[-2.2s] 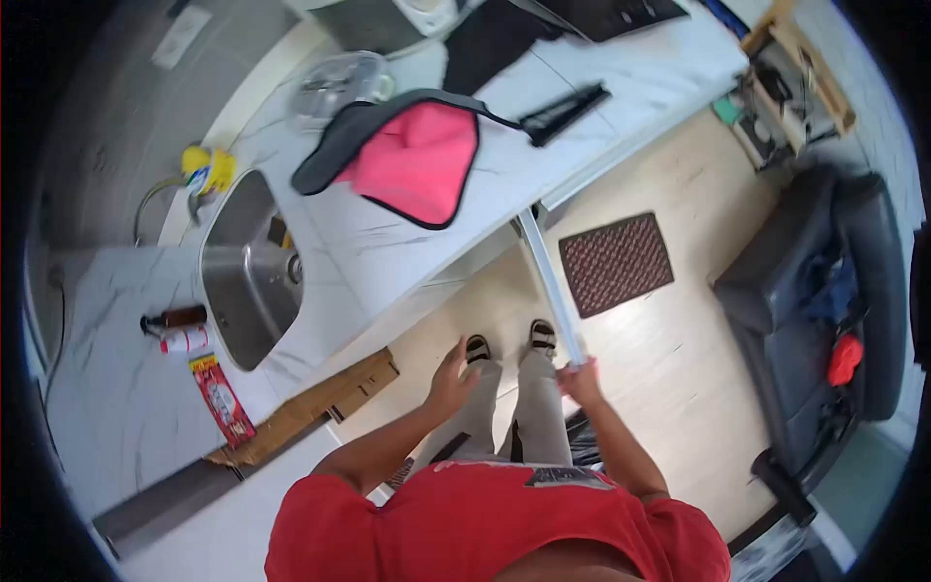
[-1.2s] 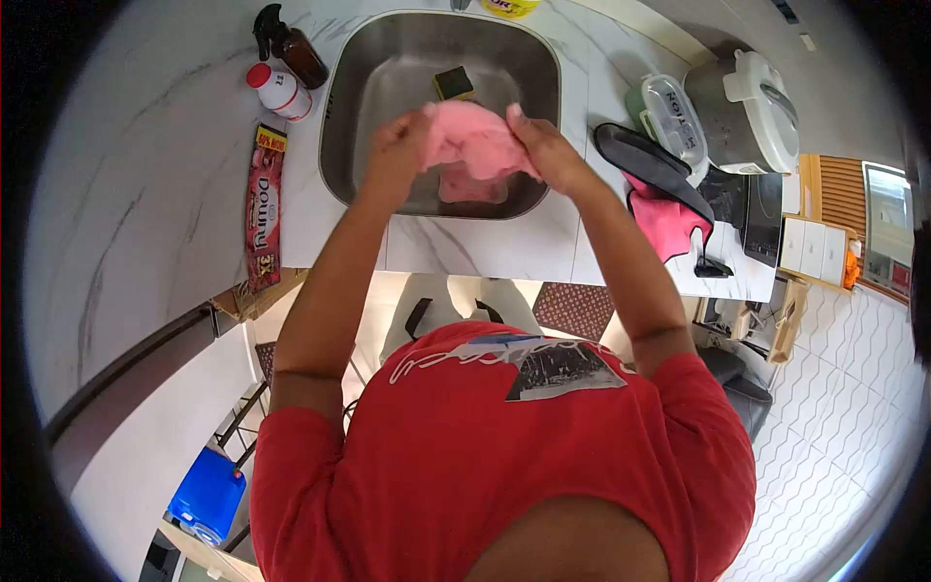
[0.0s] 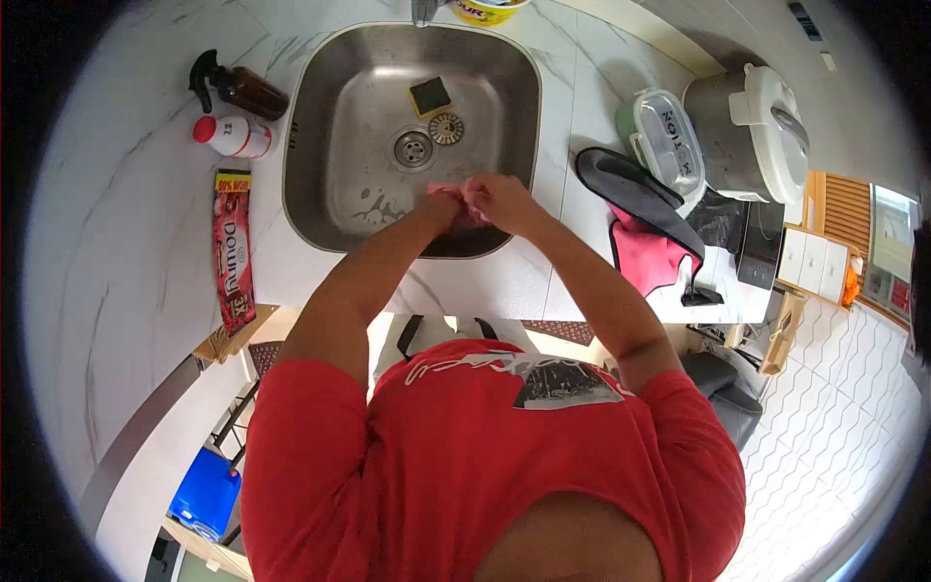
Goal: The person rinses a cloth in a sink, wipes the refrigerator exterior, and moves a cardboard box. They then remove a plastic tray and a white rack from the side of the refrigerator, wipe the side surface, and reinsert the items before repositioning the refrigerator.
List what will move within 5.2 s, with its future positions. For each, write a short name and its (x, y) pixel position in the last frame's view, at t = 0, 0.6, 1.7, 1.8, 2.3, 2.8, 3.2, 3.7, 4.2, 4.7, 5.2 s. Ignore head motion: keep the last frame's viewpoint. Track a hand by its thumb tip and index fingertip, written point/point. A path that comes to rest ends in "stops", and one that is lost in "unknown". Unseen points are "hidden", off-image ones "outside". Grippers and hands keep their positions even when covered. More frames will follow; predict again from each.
light pink cloth: (460, 201) (445, 191) (443, 197) (442, 196) (445, 198) (444, 192) (426, 193) (425, 179) (402, 172) (408, 164) (397, 150)
round metal sink strainer: (447, 129) (447, 129) (444, 131) (441, 130) (414, 148) stops
left hand: (456, 212)/(458, 205) (442, 197)/(448, 194) (426, 211)/(430, 203) (427, 209)/(431, 199) (434, 201)/(439, 195) (426, 203)/(430, 198) (408, 184)/(405, 163) (391, 172)/(401, 162) (411, 135)/(426, 139) (402, 116)/(405, 107) (418, 155)/(415, 132)
right hand: (473, 198)/(475, 191) (434, 211)/(433, 205) (433, 119)/(464, 99) (435, 138)/(465, 107) (421, 149)/(429, 143) (451, 200)/(450, 184) (444, 179)/(444, 174) (459, 191)/(465, 171) (395, 145)/(413, 140) (403, 156)/(421, 156) (371, 163)/(382, 156)

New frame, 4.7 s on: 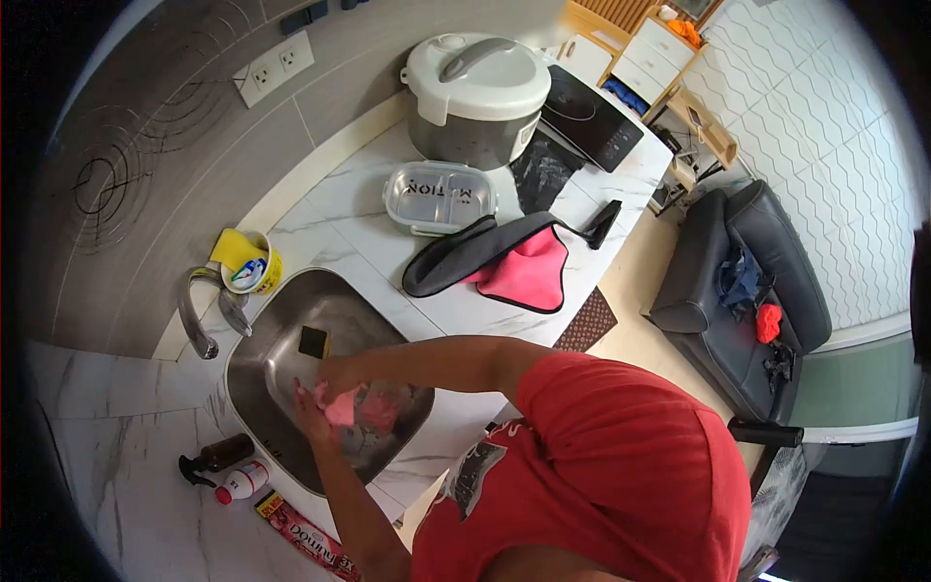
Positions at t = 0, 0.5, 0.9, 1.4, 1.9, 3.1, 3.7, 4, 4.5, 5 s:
light pink cloth: (337, 406) (325, 404) (336, 426) (332, 391) (315, 404) (304, 370) (321, 356) (324, 352) (305, 355) (287, 351)
left hand: (301, 389)/(301, 377) (339, 391)/(323, 381) (313, 386)/(322, 377) (309, 385)/(316, 380) (301, 398)/(310, 385) (313, 366)/(312, 371) (291, 342)/(295, 334) (279, 329)/(283, 321) (265, 339)/(269, 332) (264, 329)/(245, 319)
right hand: (328, 408)/(338, 394) (320, 427)/(320, 417) (318, 407)/(322, 401) (308, 378)/(312, 370) (298, 401)/(310, 393) (280, 383)/(282, 371) (240, 327)/(249, 337) (237, 329)/(248, 340) (260, 376)/(260, 390) (244, 356)/(244, 350)

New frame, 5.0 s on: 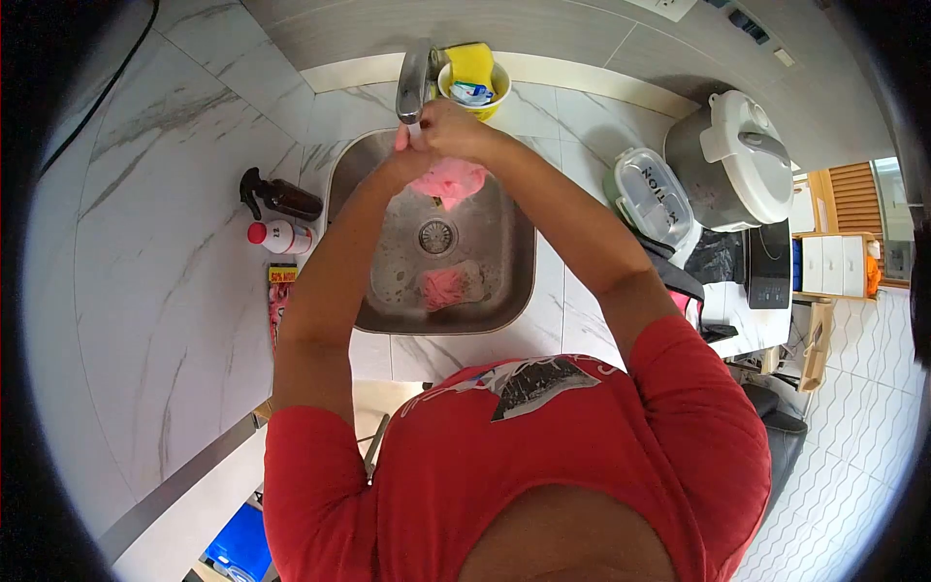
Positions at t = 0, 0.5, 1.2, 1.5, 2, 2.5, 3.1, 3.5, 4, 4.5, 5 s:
light pink cloth: (447, 179) (418, 175) (427, 208) (430, 194) (418, 191) (428, 200) (411, 173) (419, 218) (431, 214) (424, 161) (404, 199)
left hand: (444, 144)/(431, 121) (387, 144)/(397, 131) (430, 187)/(436, 180) (432, 174)/(429, 166) (384, 170)/(404, 165) (420, 171)/(433, 177) (394, 140)/(400, 134) (407, 172)/(425, 166) (421, 179)/(422, 177) (411, 155)/(402, 126) (415, 187)/(434, 185)
right hand: (412, 146)/(414, 142) (435, 178)/(435, 174) (414, 177)/(409, 173) (415, 158)/(414, 155) (429, 169)/(424, 168) (406, 162)/(421, 167) (427, 176)/(424, 174) (396, 178)/(401, 179) (411, 180)/(420, 172) (449, 154)/(428, 164) (391, 201)/(401, 203)

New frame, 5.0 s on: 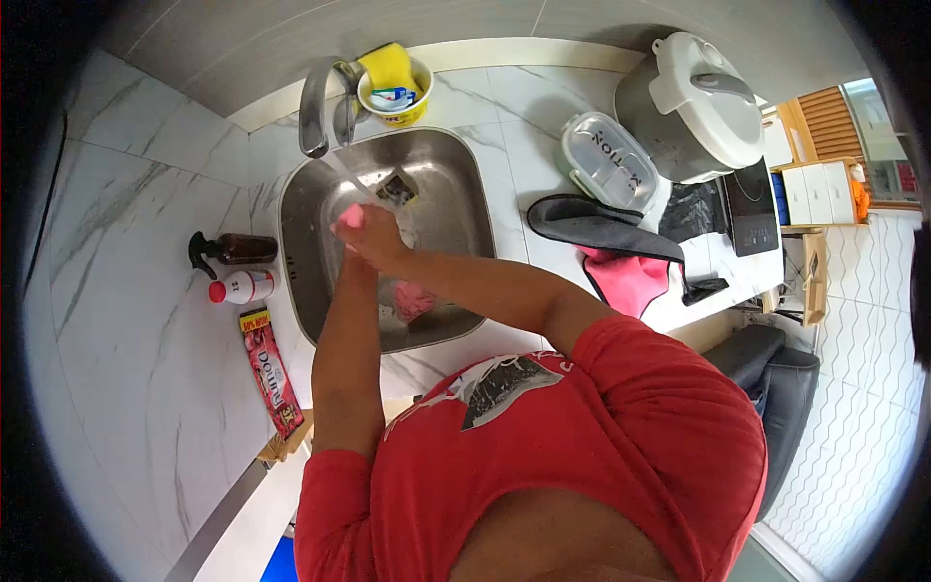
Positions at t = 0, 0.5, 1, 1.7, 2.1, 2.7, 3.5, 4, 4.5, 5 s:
light pink cloth: (352, 220) (350, 226) (367, 213) (380, 213) (384, 212) (387, 221) (374, 208) (388, 233) (374, 239) (397, 209)
left hand: (362, 204)/(381, 197) (350, 206)/(372, 199) (316, 198)/(342, 186) (366, 194)/(384, 191) (368, 197)/(383, 191) (367, 208)/(373, 201) (349, 208)/(368, 190) (373, 198)/(389, 188) (366, 200)/(366, 168) (358, 217)/(354, 199)
right hand: (335, 228)/(348, 226) (340, 229)/(350, 222) (376, 201)/(376, 211) (349, 191)/(363, 189) (358, 183)/(369, 184) (357, 188)/(366, 179) (370, 189)/(374, 185) (360, 215)/(357, 240) (361, 263)/(363, 256) (385, 263)/(391, 258)

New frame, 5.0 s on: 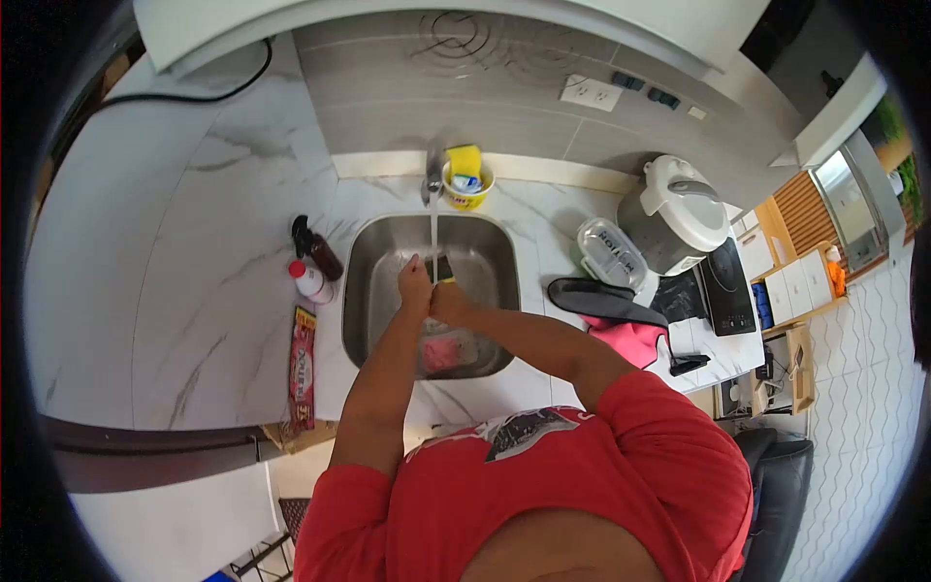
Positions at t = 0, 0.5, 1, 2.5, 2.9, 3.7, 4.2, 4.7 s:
light pink cloth: (458, 259) (479, 244) (422, 199) (297, 560) (269, 557) (199, 534) (184, 524) (145, 540)
chrome faucet handle: (428, 191) (428, 191) (430, 177) (303, 545) hidden hidden hidden hidden
left hand: (418, 266)/(417, 254) (404, 283)/(391, 285) (409, 339)/(393, 321) (310, 558)/(294, 543) (266, 558)/(256, 543) (200, 526)/(194, 512) (181, 527)/(181, 514) (145, 523)/(144, 507)
right hand: (429, 310)/(434, 308) (481, 229)/(480, 223) (427, 202)/(414, 199) (278, 569)/(274, 560) (230, 551)/(231, 544) (209, 558)/(209, 543) (183, 511)/(191, 522) (134, 524)/(134, 532)

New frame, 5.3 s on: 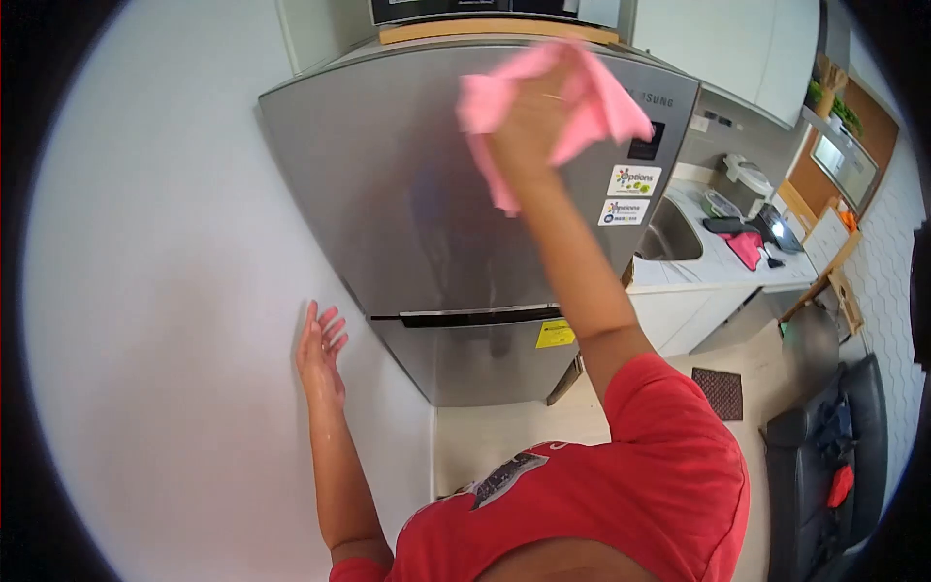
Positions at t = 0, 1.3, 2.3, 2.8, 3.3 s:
light pink cloth: (550, 109) (474, 137) (298, 152) (494, 204) (609, 272)
left hand: (315, 320)/(318, 304) (311, 195)/(295, 185) (292, 207)/(304, 189) (314, 308)/(315, 287) (337, 358)/(335, 342)
right hand: (481, 96)/(536, 63) (493, 119)/(485, 92) (273, 150)/(281, 150) (425, 205)/(432, 180) (617, 291)/(614, 283)

